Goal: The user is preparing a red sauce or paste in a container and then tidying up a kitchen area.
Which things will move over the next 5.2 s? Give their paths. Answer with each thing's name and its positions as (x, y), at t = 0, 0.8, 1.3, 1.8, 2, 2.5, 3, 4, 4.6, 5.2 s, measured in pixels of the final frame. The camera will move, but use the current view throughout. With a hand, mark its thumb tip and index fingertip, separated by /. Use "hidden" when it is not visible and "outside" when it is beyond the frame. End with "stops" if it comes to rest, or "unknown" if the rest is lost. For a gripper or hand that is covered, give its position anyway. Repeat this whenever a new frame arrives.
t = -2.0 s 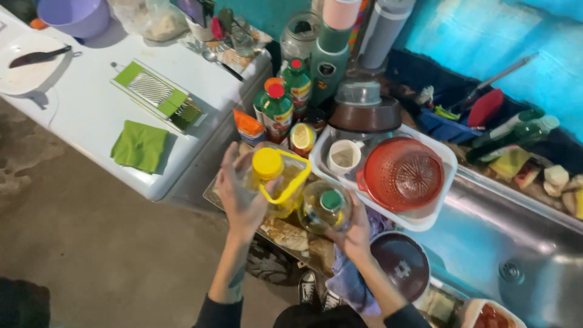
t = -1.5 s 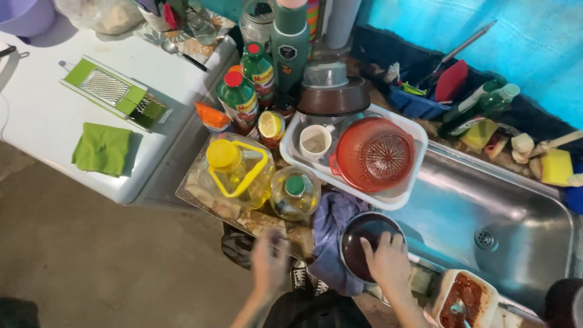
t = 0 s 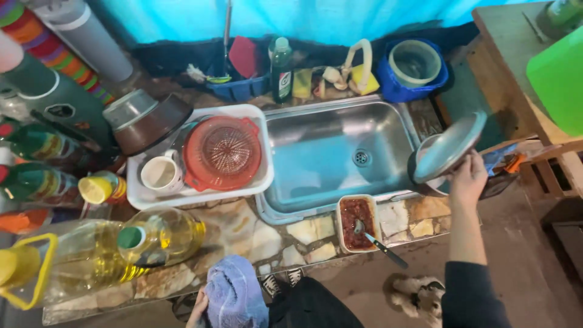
pot lid, maroon with silver underside: (451, 146) (463, 168) (446, 164) (449, 129) stops
dark cooking pot: (430, 171) (430, 171) (431, 172) (441, 133) (441, 133) (441, 133) (441, 133) (441, 133) (441, 133) hidden
purple towel: hidden hidden (249, 281) (244, 296) (250, 292) (254, 310) outside outside outside outside
right hand: (465, 155)/(460, 148) (476, 181)/(485, 182) (443, 186)/(429, 185) (445, 147)/(433, 142) (433, 143)/(417, 142) (289, 269)/(282, 271) outside/(260, 325) outside outside outside

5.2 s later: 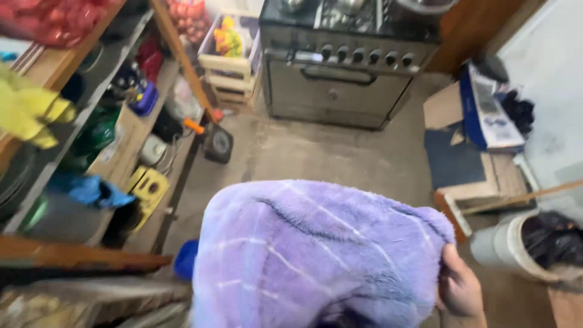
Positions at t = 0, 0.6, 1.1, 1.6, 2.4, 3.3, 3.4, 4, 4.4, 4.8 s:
purple towel: (319, 255) (404, 136) (368, 17) (354, 33) outside (308, 20) (299, 48) (308, 188) outside outside
small metal kettle with yellowish handle: hidden outside outside outside (358, 3) (289, 47) (278, 77) (300, 211) outside outside
left hand: (243, 292)/(271, 272) (302, 142)/(302, 138) (367, 58)/(384, 32) (343, 18)/(344, 28) outside (314, 6)/(300, 22) (301, 34)/(289, 56) (310, 174)/(293, 205) outside outside
right hand: (451, 247)/(423, 233) (504, 131)/(498, 119) (374, 44)/(380, 19) (384, 28)/(376, 37) (371, 28)/(371, 30) (321, 63)/(318, 66) (313, 77)/(308, 79) (257, 162)/(249, 168) (252, 305)/(245, 310) outside

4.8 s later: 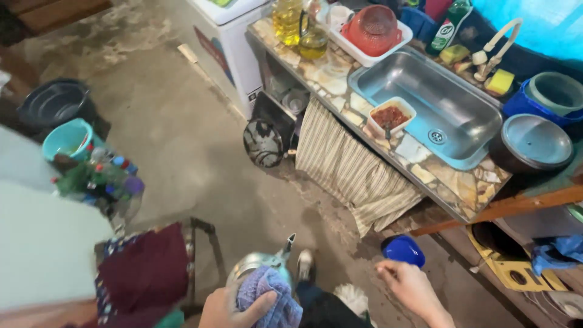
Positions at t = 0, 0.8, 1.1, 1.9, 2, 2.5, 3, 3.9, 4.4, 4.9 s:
purple towel: (269, 297) (313, 107) (331, 81) (360, 87) (361, 90) (366, 86) (362, 75) (364, 82) (364, 80) (348, 73)
small metal kettle with yellowish handle: (261, 278) (316, 93) (337, 69) (365, 74) (365, 76) (371, 71) (374, 67) (371, 68) (374, 67) (363, 70)
spoon with black handle: hidden (405, 124) (403, 116) (391, 136) (392, 135) (390, 134) (390, 133) (389, 133) (389, 134) (395, 129)
left hand: (268, 300)/(263, 276) (323, 77)/(316, 89) (347, 55)/(336, 65) (387, 71)/(373, 74) (387, 76)/(370, 77) (392, 75)/(376, 74) (388, 61)/(372, 64) (391, 74)/(377, 74) (393, 71)/(377, 74) (370, 56)/(358, 63)
right hand: (380, 273)/(380, 270) (413, 130)/(414, 129) (404, 122)/(407, 121) (396, 149)/(395, 147) (397, 147)/(396, 146) (395, 147)/(394, 145) (397, 146)/(397, 145) (397, 146)/(395, 145) (397, 147)/(394, 145) (404, 141)/(405, 139)

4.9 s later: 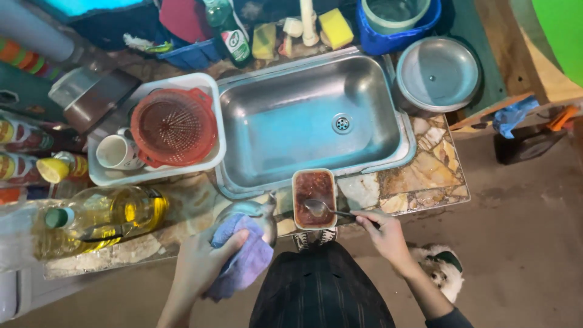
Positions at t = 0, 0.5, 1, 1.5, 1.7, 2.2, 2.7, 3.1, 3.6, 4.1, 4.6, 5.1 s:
purple towel: (240, 255) (210, 238) (203, 226) (197, 236) stops
small metal kettle with yellowish handle: (246, 226) (212, 222) (203, 223) stops
spoon with black handle: (335, 212) (333, 194) (330, 191) (331, 206) (322, 192) (323, 185) (337, 201) (330, 189) (334, 204) (333, 202) (323, 196) (327, 198)
left hand: (244, 237)/(233, 233) (198, 220)/(193, 230) (195, 216)/(165, 218) (309, 240)/(284, 179) (311, 238)/(297, 172) stops
right hand: (360, 219)/(355, 211) (343, 201)/(338, 192) (340, 201)/(338, 192) (345, 214)/(342, 205) (334, 198)/(329, 187) (332, 187)/(328, 180) (341, 203)/(347, 203) (337, 198)/(341, 193) (340, 210)/(344, 206) (345, 213)/(343, 201) (328, 195)/(332, 188) (331, 213)/(332, 205)

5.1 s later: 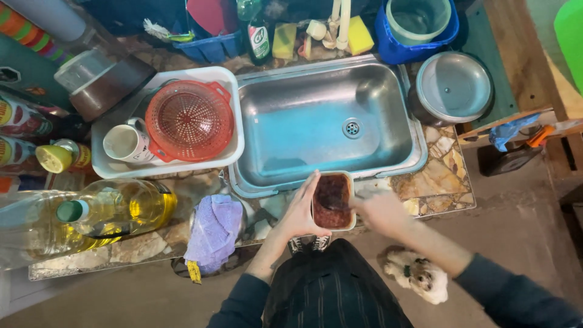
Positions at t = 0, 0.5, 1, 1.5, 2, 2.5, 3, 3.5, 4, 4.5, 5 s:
spoon with black handle: (348, 199) (350, 212) (349, 213) (349, 215) (347, 191) (350, 199) (345, 187) (351, 195) (342, 188) (341, 184) (348, 207)
right hand: (352, 213)/(353, 205) (357, 212)/(363, 207) (356, 210)/(362, 210) (355, 224)/(359, 218) (360, 201)/(358, 193) (358, 207)/(357, 200) (355, 196)/(357, 191) (363, 206)/(364, 201) (355, 200)/(350, 190) (351, 195)/(349, 187) (361, 211)/(363, 217)

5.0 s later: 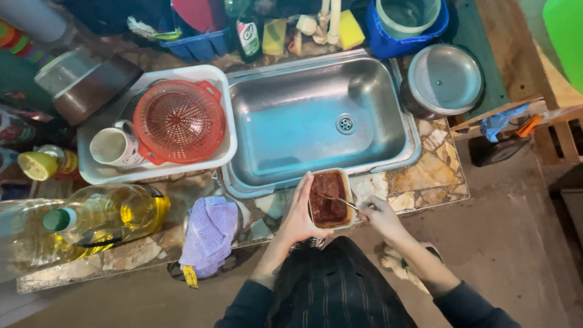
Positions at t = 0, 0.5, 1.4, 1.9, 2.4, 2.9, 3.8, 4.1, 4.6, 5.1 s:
purple towel: (210, 236) (210, 236) (210, 236) (210, 236) (210, 236) (210, 236) (210, 236) (216, 232) (248, 245) (303, 240)
small metal kettle with yellowish handle: (215, 224) (215, 224) (215, 224) (215, 224) (215, 224) (215, 224) (215, 224) (221, 225) (251, 229) (287, 217)
left hand: (330, 232)/(309, 174) (329, 233)/(308, 173) (329, 231)/(307, 173) (330, 233)/(307, 174) (329, 233)/(307, 173) (330, 232)/(307, 174) (212, 228)/(174, 216) (208, 220)/(191, 219) (245, 229)/(231, 217) (309, 230)/(303, 212)
right hand: (359, 207)/(361, 213) (352, 215)/(357, 211) (357, 198)/(351, 188) (360, 207)/(357, 199) (349, 205)/(348, 198) (362, 210)/(362, 205) (365, 211)/(365, 204) (365, 205)/(366, 197) (364, 218)/(360, 214) (361, 217)/(358, 213)

